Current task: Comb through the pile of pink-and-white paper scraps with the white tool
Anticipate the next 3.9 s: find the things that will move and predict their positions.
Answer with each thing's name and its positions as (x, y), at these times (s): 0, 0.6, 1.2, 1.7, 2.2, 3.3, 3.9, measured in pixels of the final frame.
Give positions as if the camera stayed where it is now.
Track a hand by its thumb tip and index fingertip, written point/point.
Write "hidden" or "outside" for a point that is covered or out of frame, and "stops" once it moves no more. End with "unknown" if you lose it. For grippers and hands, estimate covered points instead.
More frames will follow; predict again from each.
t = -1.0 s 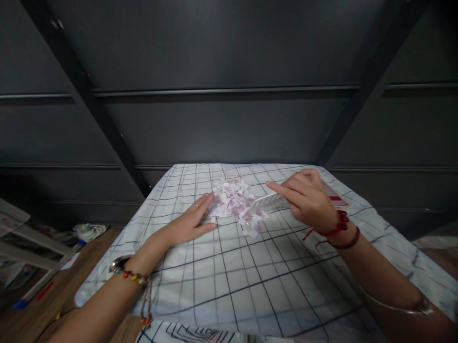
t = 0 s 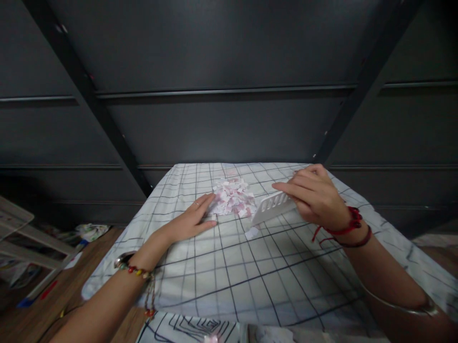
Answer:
white slotted plastic tool: (273, 207) (262, 208) (258, 205) (255, 202) (253, 204) (255, 207) (250, 210)
right hand: (290, 189)/(272, 191) (283, 195)/(261, 193) (279, 194)/(256, 192) (277, 193)/(255, 189) (275, 193)/(254, 191) (281, 196)/(259, 194) (273, 198)/(253, 197)

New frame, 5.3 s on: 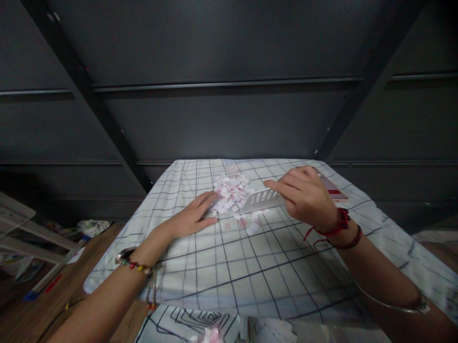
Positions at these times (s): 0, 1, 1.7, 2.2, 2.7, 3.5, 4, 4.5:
white slotted plastic tool: (263, 200) (262, 200) (254, 201) (250, 204) (249, 205) (246, 212) (244, 209) (244, 209)
right hand: (285, 188)/(263, 187) (284, 189)/(265, 188) (278, 190)/(258, 187) (272, 194)/(253, 192) (273, 195)/(253, 193) (268, 198)/(249, 199) stops

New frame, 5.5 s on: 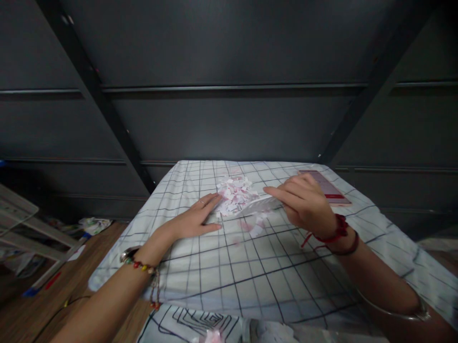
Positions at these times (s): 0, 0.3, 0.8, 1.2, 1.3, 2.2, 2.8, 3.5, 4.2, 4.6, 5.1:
white slotted plastic tool: (260, 206) (267, 208) (281, 209) (288, 201) (288, 201) (266, 213) (261, 214) (254, 227) (253, 220) (252, 222) (256, 239)
right hand: (285, 195)/(264, 193) (287, 195)/(268, 193) (296, 193)/(283, 194) (305, 188)/(289, 186) (305, 187)/(290, 184) (284, 203)/(269, 200) (280, 206)/(264, 200) (277, 217)/(258, 213) (275, 211)/(258, 208) (271, 211)/(256, 208) (275, 231)/(259, 223)

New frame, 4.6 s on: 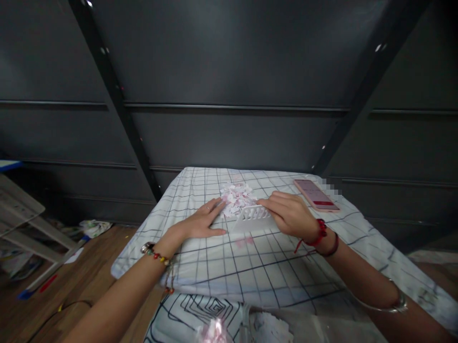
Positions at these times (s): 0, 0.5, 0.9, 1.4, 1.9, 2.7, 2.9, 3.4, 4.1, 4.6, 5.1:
white slotted plastic tool: (254, 217) (257, 230) (242, 257) (239, 267) (203, 315) (276, 205) (267, 201) (261, 200) (280, 199) (275, 201) (273, 210)
right hand: (269, 208)/(257, 207) (272, 223)/(260, 218) (266, 251)/(250, 245) (268, 273)/(250, 260) (231, 309)/(214, 296) (292, 197)/(280, 195) (285, 193)/(269, 189) (275, 193)/(264, 191) (291, 189)/(284, 188) (287, 191)/(282, 191) (282, 194)/(278, 196)

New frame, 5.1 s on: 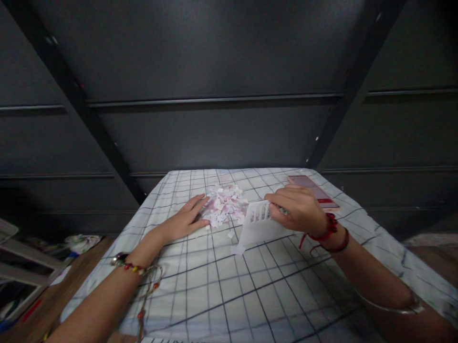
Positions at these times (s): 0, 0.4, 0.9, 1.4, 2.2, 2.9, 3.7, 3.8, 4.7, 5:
white slotted plastic tool: (261, 223) (251, 223) (257, 220) (258, 214) (249, 242) (260, 262) outside (337, 319) (250, 201) (248, 207)
left hand: (208, 221)/(211, 199) (209, 222)/(210, 198) (208, 223)/(210, 197) (209, 227)/(211, 198) (208, 255)/(212, 198) (208, 273)/(217, 222) (200, 325)/(224, 284) (207, 297)/(229, 268) (205, 217)/(209, 202) (211, 231)/(211, 201)
right hand: (271, 202)/(267, 204) (263, 209)/(260, 212) (267, 208)/(263, 210) (274, 199)/(269, 200) (264, 225)/(259, 229) (277, 254)/(272, 254) outside (373, 312)/(345, 298) (258, 186)/(251, 183) (259, 193)/(256, 194)

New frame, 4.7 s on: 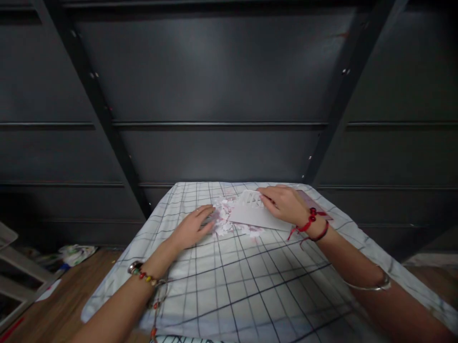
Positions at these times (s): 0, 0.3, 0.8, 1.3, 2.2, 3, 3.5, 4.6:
white slotted plastic tool: (255, 210) (254, 214) (270, 215) (272, 216) (274, 209) (278, 213) (279, 209) (268, 205)
left hand: (216, 223)/(218, 210) (221, 236)/(220, 209) unknown
right hand: (262, 197)/(256, 194) (263, 203)/(261, 204) (274, 203)/(274, 205) (278, 201)/(277, 205) (282, 196)/(281, 201) (283, 199)/(287, 206) (285, 196)/(287, 201) (273, 197)/(272, 200)

